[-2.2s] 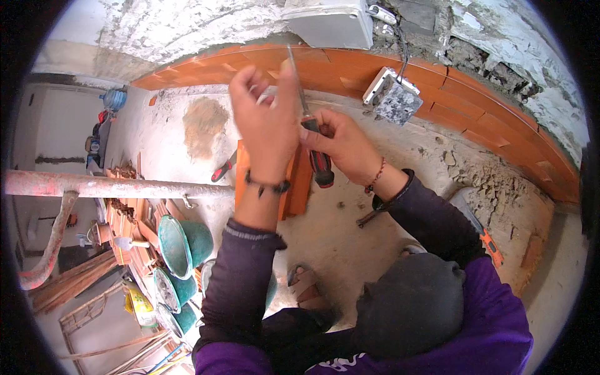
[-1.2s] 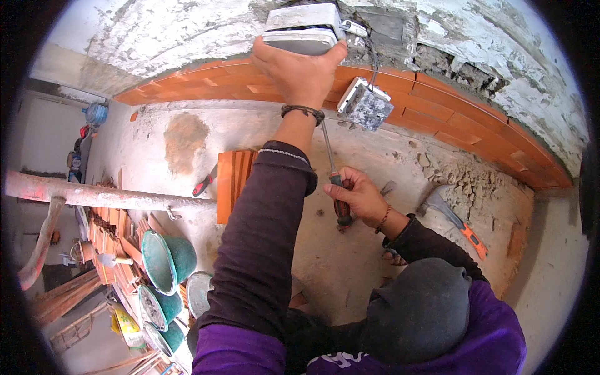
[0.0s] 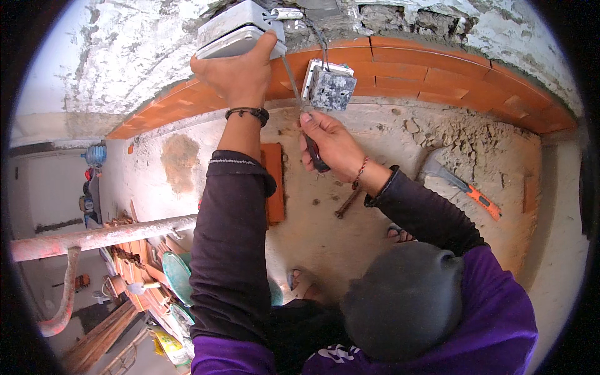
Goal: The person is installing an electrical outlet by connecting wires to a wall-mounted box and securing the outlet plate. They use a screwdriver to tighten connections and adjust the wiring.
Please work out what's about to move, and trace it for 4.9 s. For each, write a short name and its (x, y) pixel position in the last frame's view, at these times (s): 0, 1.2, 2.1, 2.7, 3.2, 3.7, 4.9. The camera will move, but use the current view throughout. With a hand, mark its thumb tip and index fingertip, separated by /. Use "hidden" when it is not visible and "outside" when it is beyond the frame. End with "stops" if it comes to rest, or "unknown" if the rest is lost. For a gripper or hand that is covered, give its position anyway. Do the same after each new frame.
red and black screwdriver: (304, 120) (292, 129) (286, 153) (245, 156) (209, 206) (203, 257) (414, 189)
grey square box lid: (236, 45) (236, 48) (237, 61) (239, 65) (249, 84) (307, 147) (315, 186)
white cables: (288, 14) (288, 14) (288, 14) (288, 14) (288, 14) (288, 14) (245, 52)
left hand: (270, 32)/(203, 49) (266, 34)/(211, 47) (277, 54)/(209, 55) (288, 52)/(214, 64) (298, 68)/(225, 70) (323, 169)/(290, 128) (244, 58)/(237, 60)
right hand: (302, 118)/(296, 132) (291, 133)/(282, 139) (281, 161)/(276, 168) (261, 155)/(269, 170) (215, 199)/(233, 210) (192, 276)/(210, 286) (411, 197)/(410, 189)

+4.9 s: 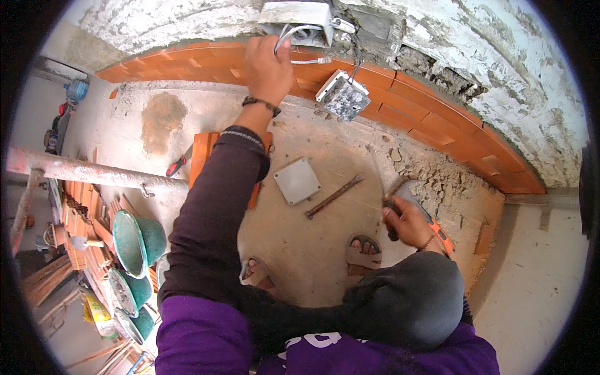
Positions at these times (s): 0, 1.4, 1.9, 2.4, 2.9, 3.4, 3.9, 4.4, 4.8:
red and black screwdriver: (388, 206) (374, 221) stops
white plastic junction box: (296, 22) (296, 22) (296, 22) (303, 34) (303, 33) (305, 30) (296, 28) stops
white cables: (289, 37) (306, 42) (308, 36) (301, 48) (301, 47) (299, 44) (312, 30) (313, 34) (318, 29)
left hand: (287, 42)/(278, 41) (291, 65)/(290, 58) (297, 53)/(293, 45) (271, 22)/(279, 25) outside outside/(305, 4) (296, 36)/(290, 46) (301, 43)/(299, 45) (302, 43)/(301, 35)
right hand: (384, 213)/(383, 206) (335, 36)/(338, 19) (325, 18)/(336, 9) (325, 14)/(328, 13) (325, 18)/(334, 6) (346, 26)/(347, 20) (346, 24)/(346, 21) (342, 25)/(346, 23) (361, 28)/(359, 22)

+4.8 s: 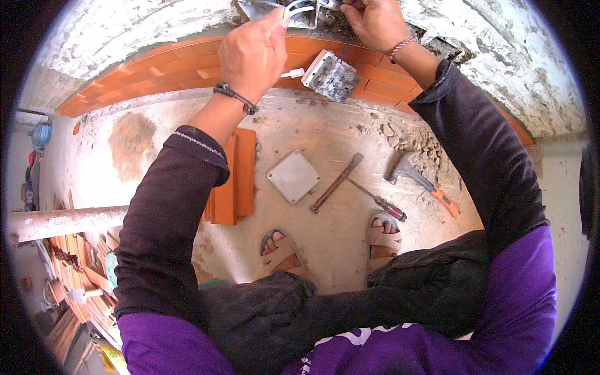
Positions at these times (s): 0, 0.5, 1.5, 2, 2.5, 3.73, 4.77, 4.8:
white cables: (294, 9) (297, 17) (290, 10) (297, 11) (303, 13) (301, 20) (297, 23) (297, 24)
left hand: (285, 24)/(281, 16) (286, 36)/(281, 24) (273, 26)/(273, 17) (283, 23)/(287, 10) (281, 31)/(288, 14) (293, 18)/(291, 24) (288, 24)/(281, 27) (288, 24)/(281, 28)
right hand: (347, 3)/outside (357, 22)/(356, 20) (345, 10)/(342, 13) (319, 16)/(317, 19) (334, 3)/(332, 3) (324, 9)/(332, 7) (318, 20)/(330, 16) (317, 20)/(330, 16)

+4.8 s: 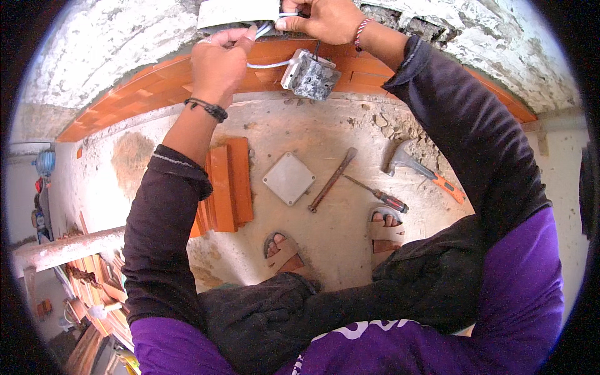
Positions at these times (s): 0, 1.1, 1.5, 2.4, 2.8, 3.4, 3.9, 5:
white cables: (262, 30) (257, 27) (266, 21) (298, 9) (302, 10) (286, 25) (277, 28) (288, 30)
left hand: (254, 31)/(250, 36) (247, 22)/(241, 32) (254, 21)/(255, 23) (257, 29)/(263, 23) (255, 25)/(255, 31) (250, 25)/(253, 28) (256, 21)/(262, 24) (269, 30)/(273, 23)
right hand: (281, 22)/(294, 15) (294, 1)/(307, 3) outside/(334, 0) (333, 5)/(322, 2) (340, 28)/(336, 33) (304, 24)/(284, 11) (299, 12)/(289, 5) (291, 9)/(294, 5)

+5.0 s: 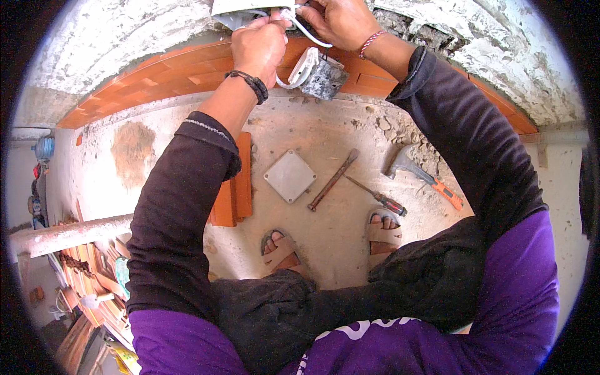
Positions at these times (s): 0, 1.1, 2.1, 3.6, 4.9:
white cables: (301, 28) (315, 32) (308, 27) (324, 41) (324, 37)
left hand: (282, 27)/(286, 20) (277, 17)/(287, 25) (273, 33)/(281, 38) (264, 29)/(278, 35) (279, 30)/(286, 19)
right hand: (307, 8)/(310, 4) (306, 10)/(309, 5) (304, 9)/(305, 6) (314, 12)/(313, 10) (348, 7)/(353, 11)

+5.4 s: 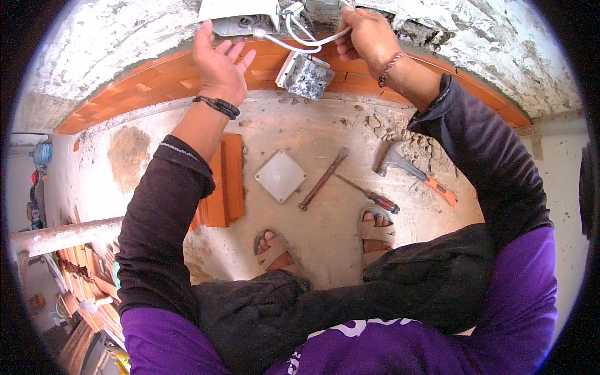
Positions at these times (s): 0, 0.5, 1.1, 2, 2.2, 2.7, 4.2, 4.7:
white plastic junction box: (240, 15) (242, 14) (248, 11) (249, 17) (252, 17) (254, 18) (253, 12) (248, 11)
white cables: (314, 42) (320, 45) (284, 17) (295, 24) (301, 28) (298, 13) (289, 19) (297, 15)
left hand: (211, 24)/(221, 26) (229, 0)/(241, 7) outside (227, 4)/(241, 5) (235, 8)/(247, 7) outside (205, 6)/(245, 17) (196, 18)/(236, 33)
right hand: (339, 14)/(331, 21) (344, 44)/(332, 46) (305, 19)/(292, 1) outside (289, 4)/outside outside (291, 6)/(288, 4) (302, 9)/(293, 4)

